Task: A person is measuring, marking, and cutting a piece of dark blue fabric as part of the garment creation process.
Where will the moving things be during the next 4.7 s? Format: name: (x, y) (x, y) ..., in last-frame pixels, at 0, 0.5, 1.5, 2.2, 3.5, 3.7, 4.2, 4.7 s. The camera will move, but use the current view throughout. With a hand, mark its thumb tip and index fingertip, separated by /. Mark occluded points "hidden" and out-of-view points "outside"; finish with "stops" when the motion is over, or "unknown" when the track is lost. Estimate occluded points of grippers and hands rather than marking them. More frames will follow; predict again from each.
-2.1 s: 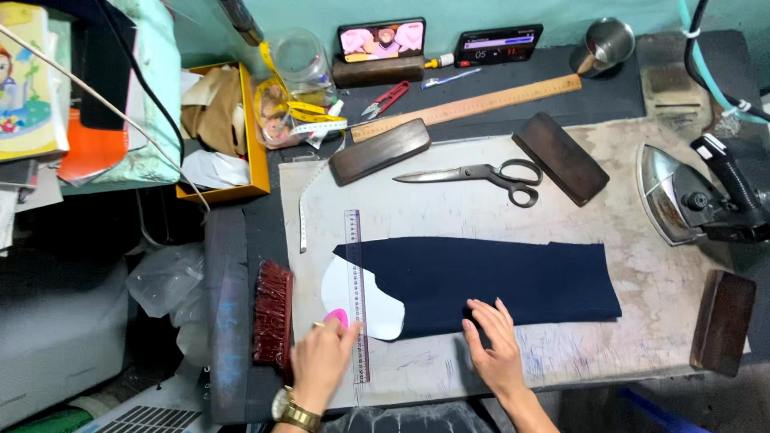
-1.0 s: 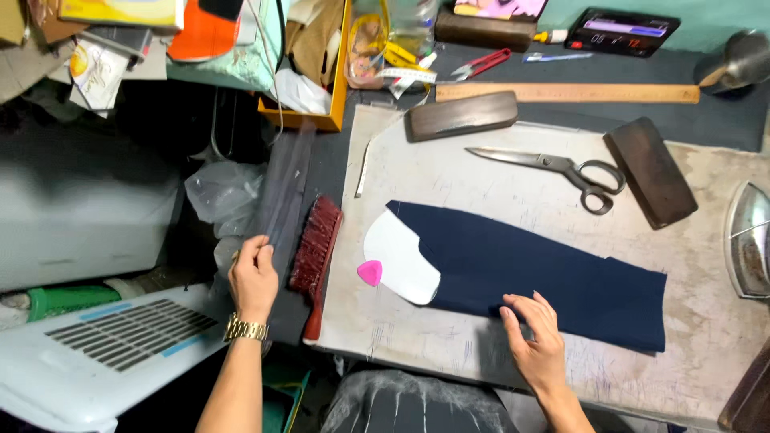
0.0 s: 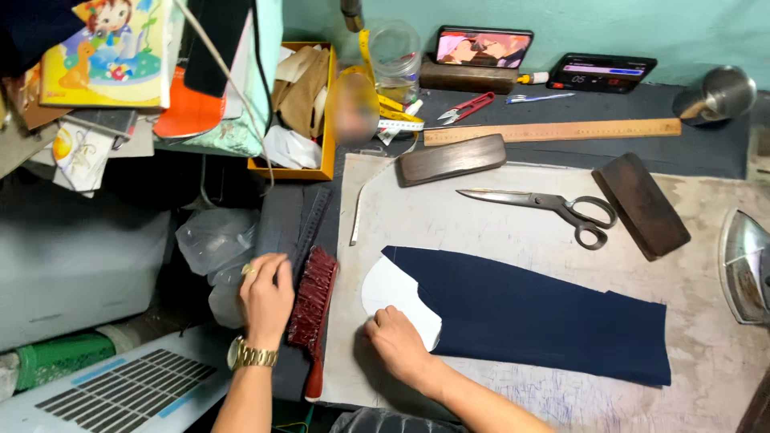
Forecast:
pink tailor's chalk: (450, 371) outside outside (691, 357) (694, 342) (699, 341) (693, 347) (692, 348)
long wooden ruler: (553, 131) (544, 136) (607, 384) (643, 429) outside outside outside outside
left hand: (287, 263)/(286, 255) (536, 137)/(532, 134) (615, 398)/(609, 396) outside/(626, 407) outside/(628, 414) outside/(626, 414) outside/(634, 415) outside/(637, 417)
right hand: (381, 332)/(378, 330) (532, 427)/(531, 426) outside (694, 364)/(674, 360) (690, 344)/(696, 346) (692, 342)/(695, 345) (686, 347)/(700, 351) (683, 349)/(696, 352)

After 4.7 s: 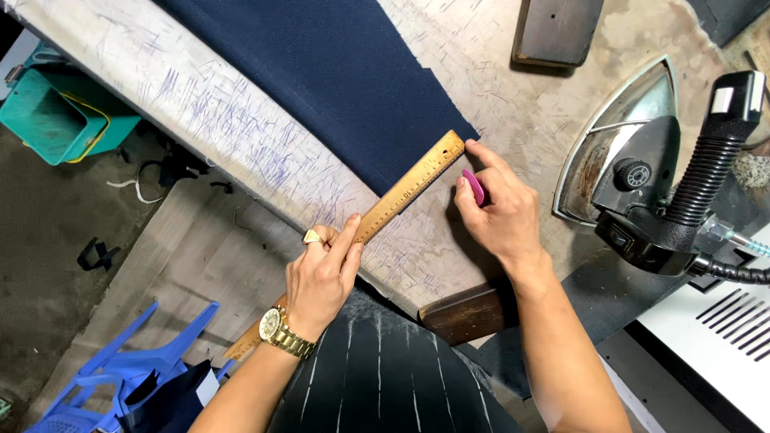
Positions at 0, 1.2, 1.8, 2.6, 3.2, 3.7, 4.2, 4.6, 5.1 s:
pink tailor's chalk: (474, 188) (497, 159) (479, 145) (513, 162) (508, 145) (502, 140) (497, 140) (493, 139) (502, 146)
long wooden ruler: (345, 247) (351, 244) (343, 247) (386, 260) (396, 262) stops
left hand: (357, 245)/(358, 218) (358, 246)/(359, 218) (358, 245)/(359, 221) (425, 245)/(431, 226) (455, 149)/(467, 131) (454, 139)/(461, 128) unknown
right hand: (463, 179)/(471, 190) (494, 158)/(491, 150) (479, 148)/(485, 136) (506, 171)/(515, 162) (497, 155)/(500, 148) (492, 155)/(493, 147) (488, 156)/(487, 146) (486, 156)/(485, 146) (497, 160)/(496, 150)

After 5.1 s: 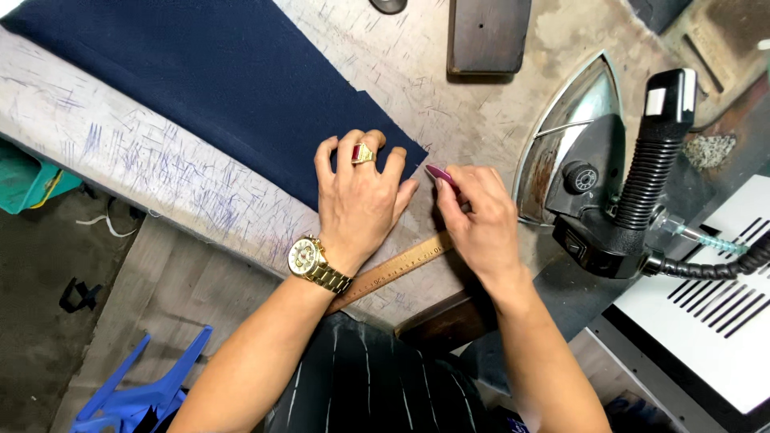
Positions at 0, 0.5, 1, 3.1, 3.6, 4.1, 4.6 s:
pink tailor's chalk: (439, 177) (439, 187) (445, 194) hidden (438, 182) stops
dark blue fabric piece: (211, 78) (211, 78) (211, 78) outside outside outside outside
left hand: (414, 177)/(402, 153) (406, 183)/(397, 160) (396, 195)/(387, 172) outside outside/(30, 83) outside outside
right hand: (444, 181)/(442, 172) (440, 190)/(441, 173) (444, 196)/(456, 173) (36, 43)/(68, 159) (214, 157)/(227, 169) (190, 221)/(210, 226) (365, 273)/(383, 264)

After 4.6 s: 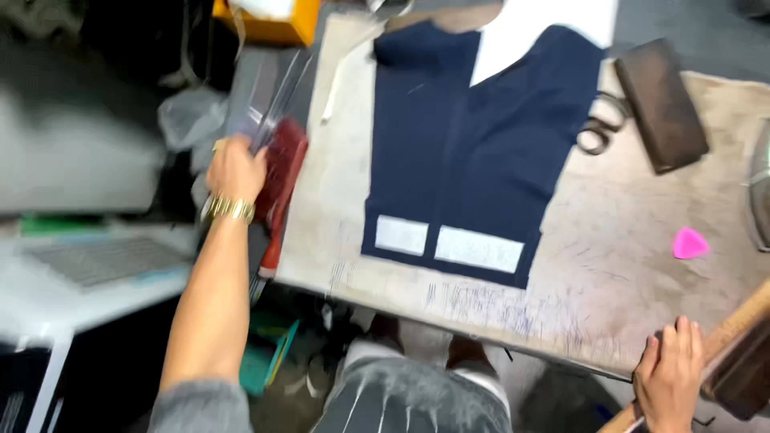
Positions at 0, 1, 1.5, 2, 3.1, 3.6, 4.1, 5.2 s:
clear plastic ruler: (272, 108) (289, 126) (440, 225) (529, 301) (520, 301) (520, 300) (510, 305) (512, 288)
pink tailor's chalk: (689, 244) (696, 249) (713, 336) (708, 311) (593, 238) (596, 232) (581, 228) (561, 229)
left hand: (263, 154)/(254, 152) (267, 157)/(255, 155) (391, 269)/(387, 251) (500, 330)/(490, 306) (504, 323)/(493, 301) (503, 321)/(492, 301) (500, 322)/(490, 302) (502, 315)/(489, 294)
right hand: (653, 341)/(667, 327) (689, 245)/(707, 237) (707, 328)/(714, 328) (692, 299)/(693, 301) (588, 239)/(585, 233) (591, 233)/(588, 228) (577, 229)/(575, 224) (557, 232)/(556, 222)

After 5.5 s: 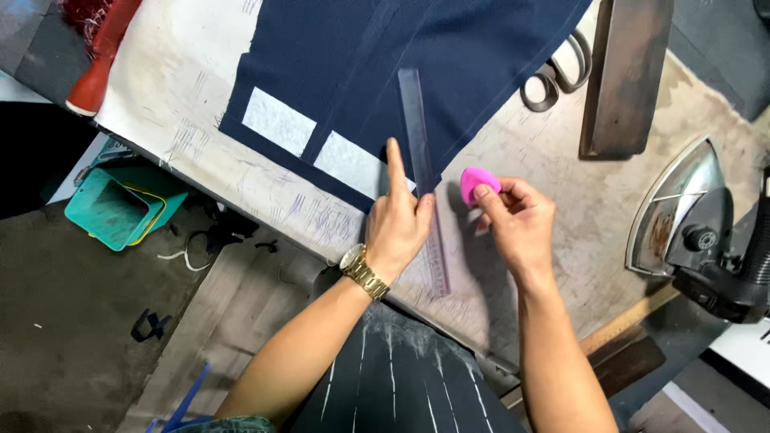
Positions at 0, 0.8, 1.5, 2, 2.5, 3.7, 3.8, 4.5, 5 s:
clear plastic ruler: (425, 183) (429, 190) (429, 190) (439, 252) (382, 214) (399, 206) hidden hidden hidden
pink tailor's chalk: (479, 185) (453, 163) (449, 182) (468, 326) (429, 341) (438, 257) (439, 257) (449, 234) (446, 202)
left hand: (425, 200)/(383, 142) (442, 212)/(422, 160) (437, 210)/(423, 161) (406, 323)/(381, 334) (336, 291)/(339, 295) (388, 232)/(427, 182) unknown
right hand: (477, 187)/(480, 185) (455, 166)/(457, 159) (448, 185)/(450, 182) (471, 326)/(468, 339) (433, 347)/(426, 352) (436, 260)/(431, 256) (438, 260)/(433, 255) (446, 234)/(441, 232) (440, 207)/(446, 196)

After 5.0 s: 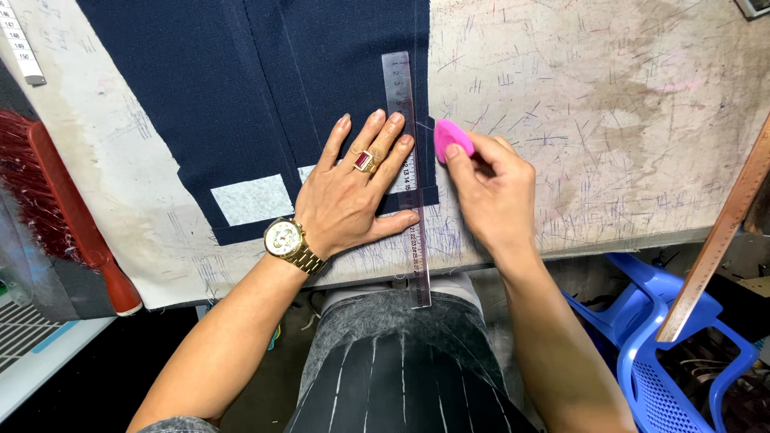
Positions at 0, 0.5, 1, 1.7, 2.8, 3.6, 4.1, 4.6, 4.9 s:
clear plastic ruler: hidden (407, 183) (407, 182) (406, 182) (396, 187) (335, 211) (390, 192) (414, 171) (415, 167)
pink tailor's chalk: (452, 141) (433, 120) (436, 119) (429, 121) (472, 229) (584, 211) (514, 202) (472, 162) (467, 154)
right hand: (451, 151)/(448, 134) (434, 124)/(445, 100) (435, 123)/(448, 100) (432, 126)/(443, 103) (463, 239)/(474, 223) (584, 210)/(596, 198) (519, 208)/(527, 192) (476, 168)/(489, 150) (473, 163)/(481, 146)

